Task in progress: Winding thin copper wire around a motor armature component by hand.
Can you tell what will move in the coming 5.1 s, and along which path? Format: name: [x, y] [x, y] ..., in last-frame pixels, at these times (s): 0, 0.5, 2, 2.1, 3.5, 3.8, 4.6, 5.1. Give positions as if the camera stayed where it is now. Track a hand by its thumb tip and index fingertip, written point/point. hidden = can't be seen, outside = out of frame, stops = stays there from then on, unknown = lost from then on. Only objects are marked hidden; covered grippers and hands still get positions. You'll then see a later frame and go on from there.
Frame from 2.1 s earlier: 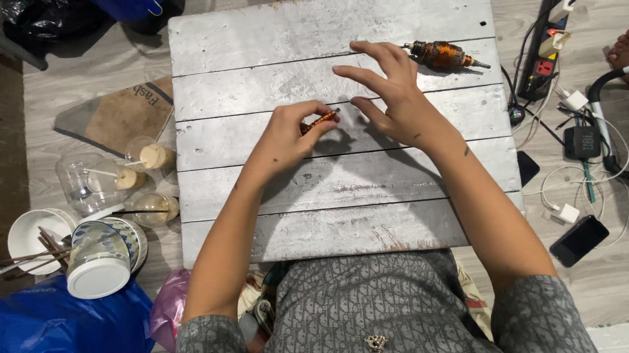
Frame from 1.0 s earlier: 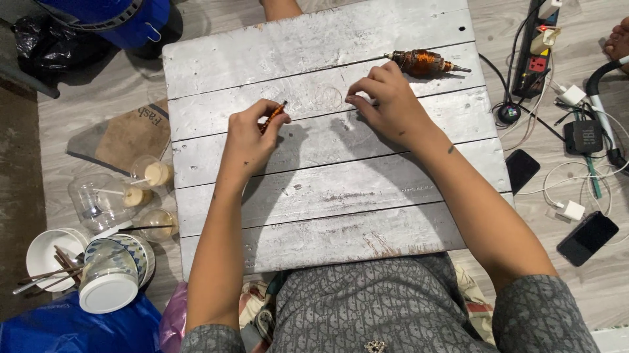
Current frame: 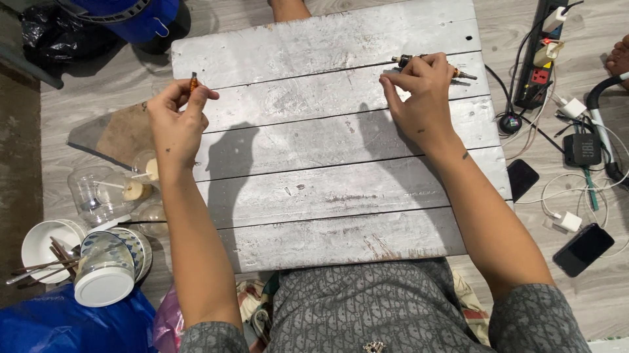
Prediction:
slim copper-wound rod: [194, 88] [293, 130] [298, 141] [302, 130] [306, 120] [306, 115] [321, 122] [351, 124]
left hand: [205, 85]/[207, 88] [307, 133]/[309, 126] [307, 143]/[304, 145] [305, 139]/[302, 142] [315, 121]/[314, 127] [314, 116]/[319, 119] [327, 118]/[324, 128] [364, 128]/[376, 118]
right hand: [385, 83]/[384, 84] [323, 147]/[321, 129] [323, 154]/[325, 149] [323, 153]/[326, 147] [397, 85]/[381, 70] [378, 111]/[364, 89] [374, 123]/[366, 106] [392, 121]/[389, 114]

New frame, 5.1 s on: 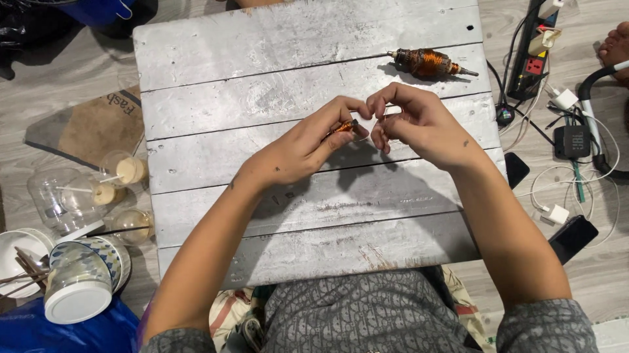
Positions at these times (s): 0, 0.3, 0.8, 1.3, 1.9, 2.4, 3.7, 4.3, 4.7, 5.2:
slim copper-wound rod: [341, 128] [354, 124] [321, 118] [297, 105] [308, 119] [308, 120] [315, 122] [326, 129] [301, 135] [298, 136]
thin copper wire strand: [374, 127] [387, 115] hidden hidden [342, 104] [348, 103] [339, 107] [349, 102] [353, 102] [353, 105]
left hand: [356, 134]/[367, 121] [367, 128]/[379, 122] [332, 118]/[328, 124] [308, 104]/[304, 115] [321, 121]/[317, 129] [321, 121]/[315, 127] [329, 124]/[326, 133] [338, 136]/[331, 127] [340, 135]/[335, 126] [327, 131]/[330, 125]
right hand: [385, 124]/[381, 117] [384, 119]/[393, 107] [378, 127]/[363, 102] [406, 109]/[388, 66] [362, 115]/[355, 76] [388, 90]/[381, 86] [343, 128]/[345, 110] [362, 109]/[370, 107] [372, 104]/[367, 110] [370, 110]/[368, 102]

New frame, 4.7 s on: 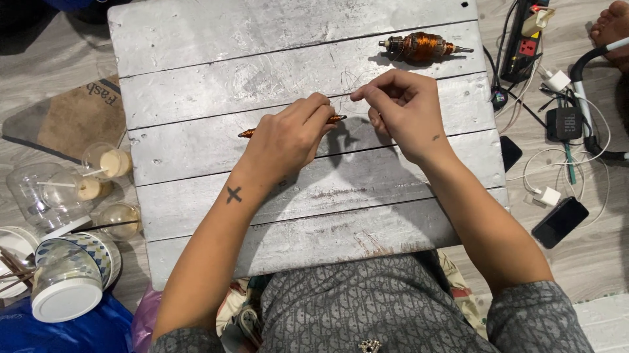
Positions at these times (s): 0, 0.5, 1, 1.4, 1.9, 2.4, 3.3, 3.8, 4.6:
slim copper-wound rod: [293, 126] [290, 126] [291, 127] [294, 131] [286, 134] [300, 153] [252, 142] [250, 138] [223, 98]
thin copper wire strand: [347, 88] [347, 92] [342, 92] [348, 102] [336, 109] hidden hidden hidden hidden
left hand: [334, 124]/[328, 115] [320, 120]/[323, 114] [336, 129]/[325, 120] [339, 137]/[329, 129] [303, 143]/[300, 130] [307, 157]/[297, 168] [263, 115]/[264, 130] [260, 110]/[262, 122] [236, 94]/[242, 98]
right hand: [366, 90]/[361, 97] [365, 97]/[362, 89] [358, 94]/[358, 88] [365, 101]/[369, 103] [361, 100]/[370, 105] [352, 129]/[366, 127] [360, 107]/[356, 99] [356, 113]/[347, 106] [365, 102]/[371, 102]

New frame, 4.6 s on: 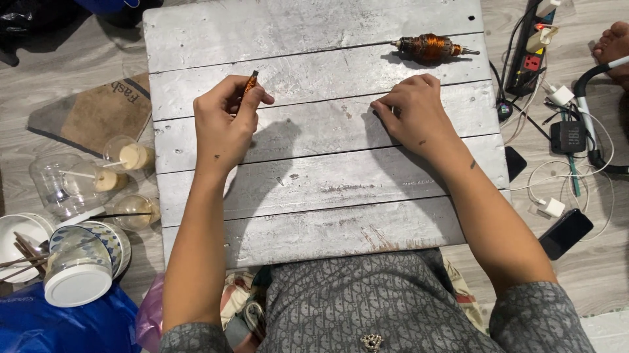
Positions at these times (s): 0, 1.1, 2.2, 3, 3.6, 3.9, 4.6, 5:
slim copper-wound rod: [247, 92] [275, 106] [288, 132] [296, 133] [262, 128] [260, 130] [281, 120] [281, 119]
thin copper wire strand: hidden hidden [329, 132] [326, 140] [320, 119] [317, 116] [315, 127] [319, 132]
left hand: [259, 89]/[264, 93] [285, 108]/[284, 109] [320, 134]/[320, 132] [321, 132]/[322, 132] [296, 112]/[294, 115] [286, 105]/[290, 117] [303, 117]/[299, 128] [305, 116]/[302, 128]
right hand: [374, 105]/[380, 106] [349, 110]/[342, 86] [337, 138]/[336, 137] [330, 152]/[330, 145] [343, 132]/[347, 129] [343, 125]/[345, 121] [322, 136]/[321, 121] [343, 140]/[335, 137]

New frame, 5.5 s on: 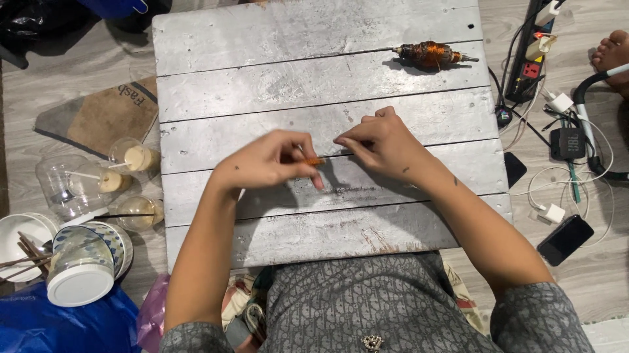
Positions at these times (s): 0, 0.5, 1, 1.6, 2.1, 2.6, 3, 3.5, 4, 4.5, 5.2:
slim copper-wound rod: [306, 162] [309, 133] [308, 136] [312, 137] [314, 142] [300, 111] [295, 107] [306, 127] [305, 126] [299, 128] [292, 140]
thin copper wire strand: hidden hidden hidden [327, 143] [324, 143] [331, 113] [333, 116] [334, 152] [340, 145] [336, 151] [342, 140]
left hand: [314, 173]/[310, 169] [313, 141]/[310, 145] [316, 140]/[312, 142] [318, 144]/[314, 145] [318, 147]/[315, 146] [314, 114]/[318, 113] [307, 104]/[306, 114] [325, 122]/[314, 127] [328, 122]/[315, 130] [326, 115]/[315, 125] [317, 106]/[314, 117]
right hand: [342, 148]/[339, 145] [337, 160]/[334, 156] [331, 153]/[332, 150] [332, 145]/[330, 143] [329, 151]/[329, 144] [358, 115]/[339, 95] [342, 126]/[339, 112] [346, 122]/[346, 113] [351, 147]/[359, 138] [344, 179]/[352, 170] [373, 172]/[375, 151]

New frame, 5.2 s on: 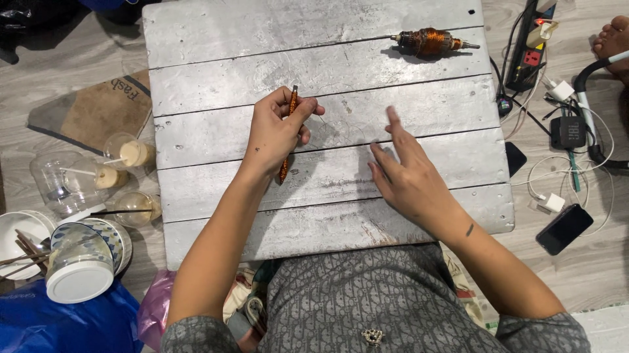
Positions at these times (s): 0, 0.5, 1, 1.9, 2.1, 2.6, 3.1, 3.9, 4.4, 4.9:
slim copper-wound rod: [288, 134] [281, 130] [270, 126] [268, 124] [271, 124] [269, 123] [267, 122] [260, 122] stops
thin copper wire strand: [339, 133] [351, 122] hidden hidden hidden [373, 129] [372, 134] [363, 114] [355, 104] [353, 107]
left hand: [313, 100]/[310, 111] [299, 88]/[296, 103] [279, 80]/[279, 92] [275, 78]/[275, 89] [278, 79]/[277, 90] [278, 78]/[275, 90] [276, 77]/[275, 88] [267, 75]/[266, 88] stops
right hand: [371, 166]/[372, 144] [413, 142]/[462, 95] [501, 123]/[481, 105] [509, 123]/[492, 141] [504, 127]/[493, 141] [505, 139]/[514, 109] [499, 153]/[492, 136] [452, 141]/[455, 109] [447, 145]/[504, 91] [441, 143]/[514, 98]

